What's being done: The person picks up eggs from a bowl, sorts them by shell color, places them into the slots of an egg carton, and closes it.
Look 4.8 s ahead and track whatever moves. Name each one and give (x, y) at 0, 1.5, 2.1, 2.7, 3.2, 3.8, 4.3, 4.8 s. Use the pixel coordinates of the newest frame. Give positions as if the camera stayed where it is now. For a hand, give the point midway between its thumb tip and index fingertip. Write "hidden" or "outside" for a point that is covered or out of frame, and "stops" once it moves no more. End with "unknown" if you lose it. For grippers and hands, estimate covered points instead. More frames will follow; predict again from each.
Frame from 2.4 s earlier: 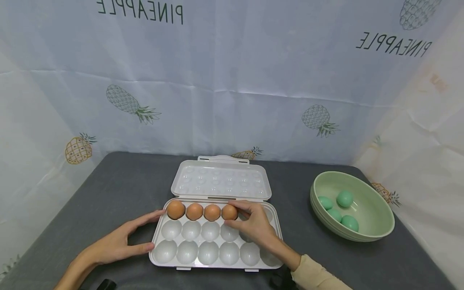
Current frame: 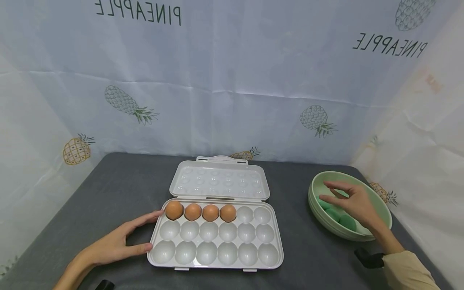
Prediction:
green egg: (324, 205) (325, 191) (342, 178) (281, 178) (230, 192) (185, 211) (175, 215) (171, 223)
right hand: (325, 193) (325, 191) (346, 177) (283, 175) (227, 192) (178, 210) (165, 216) (162, 226)

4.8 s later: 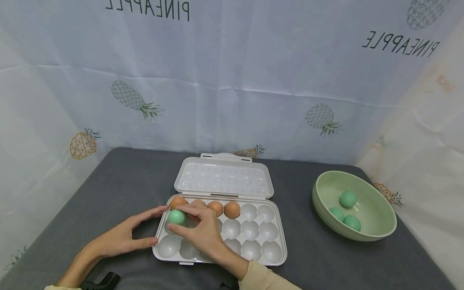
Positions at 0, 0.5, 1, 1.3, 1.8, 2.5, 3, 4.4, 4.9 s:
right hand: (167, 221) (164, 227) (164, 230) (164, 230) (166, 227) (187, 219) (277, 189) (354, 192) (350, 195)

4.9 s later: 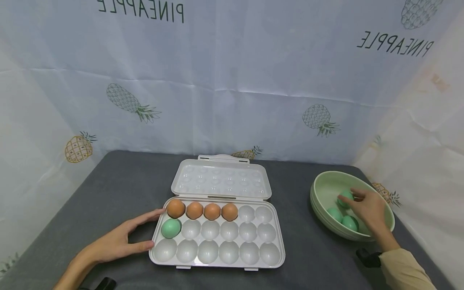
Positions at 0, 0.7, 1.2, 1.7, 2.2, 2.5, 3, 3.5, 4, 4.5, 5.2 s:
green egg: (345, 199) (342, 199) (346, 196) (348, 189) (352, 184) (343, 175) (297, 173) (253, 185) (217, 201) (193, 221) (190, 229)
right hand: (348, 195) (343, 198) (346, 195) (351, 187) (354, 183) (346, 175) (299, 173) (250, 187) (212, 203) (186, 225) (183, 234)

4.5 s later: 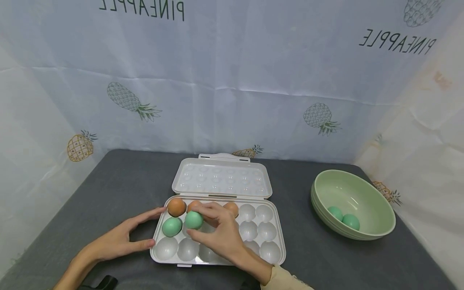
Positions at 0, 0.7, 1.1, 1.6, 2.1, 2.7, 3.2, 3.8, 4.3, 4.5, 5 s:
right hand: (186, 223) (184, 232) (184, 233) (183, 232) (184, 232) (183, 228) (197, 223) (264, 195) (322, 186) (333, 191) (332, 201)

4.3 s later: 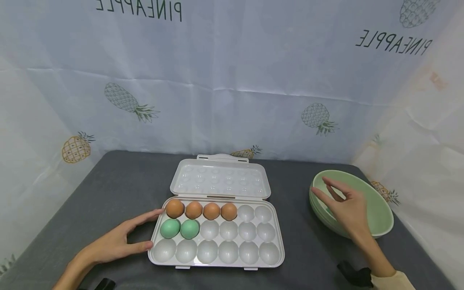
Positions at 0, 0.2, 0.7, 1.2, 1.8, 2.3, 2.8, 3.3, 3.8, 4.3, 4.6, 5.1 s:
green egg: (334, 213) (334, 213) (334, 213) (334, 212) (335, 212) (335, 209) (336, 206) (340, 190) (310, 184) (255, 197) (229, 208) (209, 227)
right hand: (321, 186) (332, 191) (331, 201) (332, 208) (334, 210) unknown

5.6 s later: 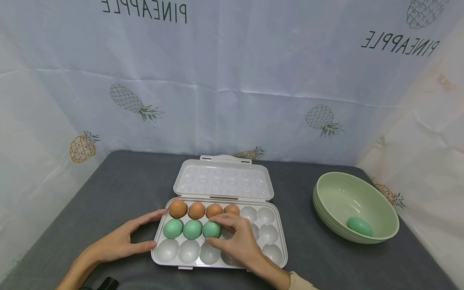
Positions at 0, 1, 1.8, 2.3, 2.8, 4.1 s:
right hand: (205, 234) (205, 235) (205, 235) (208, 229) (219, 226) (333, 193)

